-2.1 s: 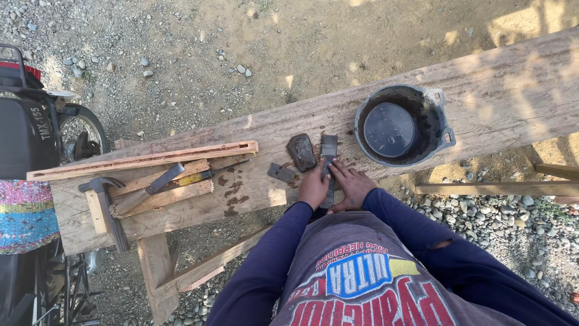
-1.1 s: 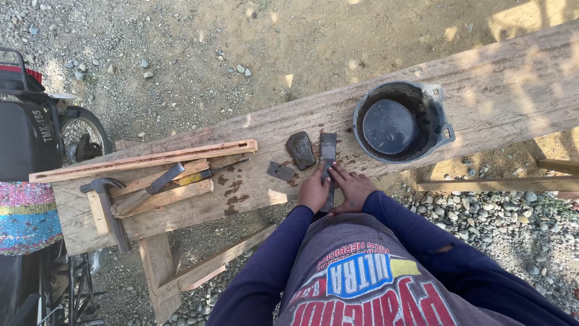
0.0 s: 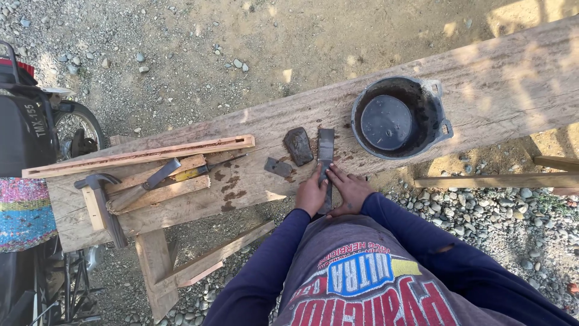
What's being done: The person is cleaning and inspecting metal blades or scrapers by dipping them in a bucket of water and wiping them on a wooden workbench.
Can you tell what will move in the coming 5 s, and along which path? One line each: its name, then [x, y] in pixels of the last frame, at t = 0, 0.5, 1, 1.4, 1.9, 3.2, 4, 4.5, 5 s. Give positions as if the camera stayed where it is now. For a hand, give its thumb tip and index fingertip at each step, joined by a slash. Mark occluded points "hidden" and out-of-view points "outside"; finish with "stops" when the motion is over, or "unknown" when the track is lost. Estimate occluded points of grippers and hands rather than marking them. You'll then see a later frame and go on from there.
flat steel plane blade: [325, 187] [326, 168] [325, 176] [326, 179] [328, 168] [340, 142] [336, 147] [328, 149] [334, 156]
left hand: [326, 182]/[319, 163] [328, 160]/[321, 143] [327, 170]/[320, 152] [328, 173]/[322, 154] [330, 166]/[323, 149] [342, 137]/[335, 118] [340, 141]/[332, 122] [331, 146]/[323, 128] [337, 151]/[329, 133]
right hand: [330, 219]/[330, 170] [329, 199]/[330, 149] [329, 208]/[330, 159] [331, 211]/[331, 163] [334, 202]/[332, 154] [345, 168]/[342, 122] [344, 175]/[340, 126] [337, 180]/[330, 131] [341, 185]/[338, 136]

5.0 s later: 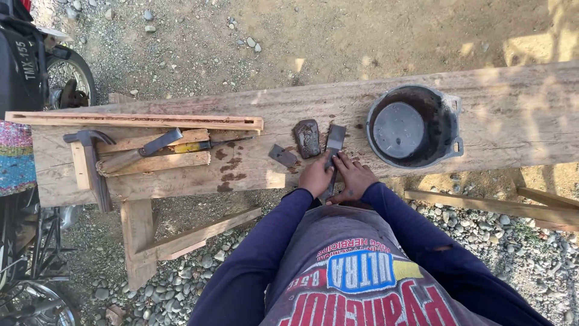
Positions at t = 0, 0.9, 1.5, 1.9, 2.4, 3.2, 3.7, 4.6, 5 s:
flat steel plane blade: [329, 175] [331, 179] [329, 184] [331, 176] [331, 173] [329, 185] [329, 183] [318, 176] [321, 207]
left hand: [333, 170]/[328, 150] [334, 173]/[330, 152] [332, 179]/[328, 158] [334, 171]/[330, 152] [334, 167]/[330, 148] [333, 178]/[330, 158] [333, 176]/[329, 156] [314, 162]/[316, 152] [303, 212]/[338, 200]
right hand: [330, 206]/[337, 155] [329, 212]/[338, 161] [327, 218]/[336, 167] [329, 209]/[338, 159] [330, 206]/[337, 156] [328, 217]/[336, 168] [329, 216]/[336, 166] [328, 197]/[351, 153] [341, 193]/[334, 172]

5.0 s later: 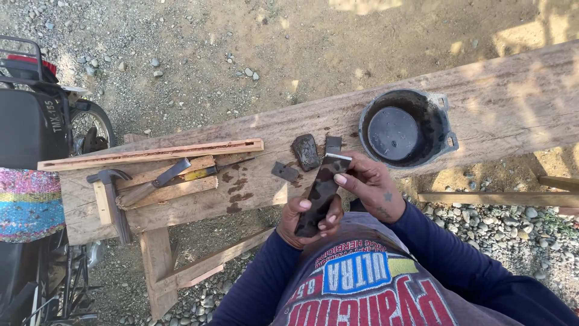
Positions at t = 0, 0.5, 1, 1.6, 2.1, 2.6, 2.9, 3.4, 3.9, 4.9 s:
flat steel plane blade: [322, 195] [325, 216] [325, 217] [321, 222] [321, 193] [325, 180] [328, 182] stops
left hand: [305, 201]/[338, 186] [304, 232]/[345, 204] [307, 235]/[348, 216] [297, 242]/[339, 231] [304, 213]/[334, 187] [327, 181]/[319, 166] [326, 183]/[321, 165] [324, 182]/[322, 163] stops
right hand: [339, 179]/[329, 161] [338, 200]/[331, 195] [333, 187]/[338, 198] [330, 170]/[329, 125] [335, 184]/[327, 177] [336, 196]/[341, 169] [327, 222]/[336, 171] [330, 219]/[333, 171] stops

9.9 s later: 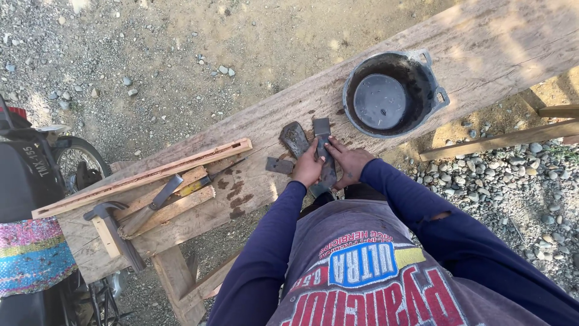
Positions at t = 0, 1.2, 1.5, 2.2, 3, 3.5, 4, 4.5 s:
flat steel plane blade: [327, 162] [327, 163] [329, 170] [328, 164] [328, 168] [324, 148] [380, 108] [386, 91]
left hand: [323, 159]/[316, 137] [324, 160]/[317, 138] [326, 167]/[317, 145] [326, 162]/[318, 140] [325, 166]/[317, 143] [323, 151]/[311, 131] [383, 116]/[370, 92] [390, 105]/[382, 91]
right hand: [337, 192]/[327, 143] [337, 193]/[328, 145] [340, 202]/[330, 153] [339, 196]/[329, 147] [338, 198]/[330, 150] [334, 189]/[331, 134] [371, 189]/[378, 162] [403, 181]/[408, 164]

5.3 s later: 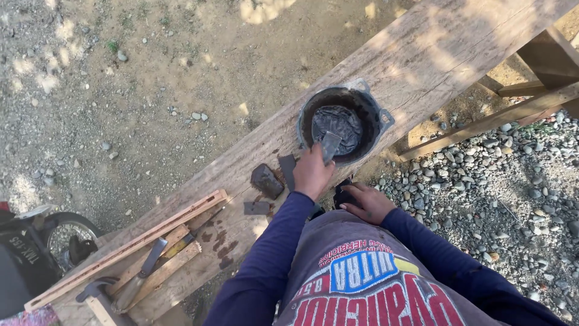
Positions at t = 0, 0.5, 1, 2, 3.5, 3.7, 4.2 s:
flat steel plane blade: [328, 149] [288, 197] [293, 203] [296, 211] [294, 198] stops
left hand: [330, 164]/[317, 148] [290, 195]/[278, 184] [291, 199]/[280, 185] [294, 207]/[283, 190] [290, 192]/[285, 176] stops
right hand: [344, 206]/[344, 187] [307, 243]/[296, 190] [304, 239]/[294, 191] [309, 241]/[295, 195] [307, 229]/[292, 181] stops

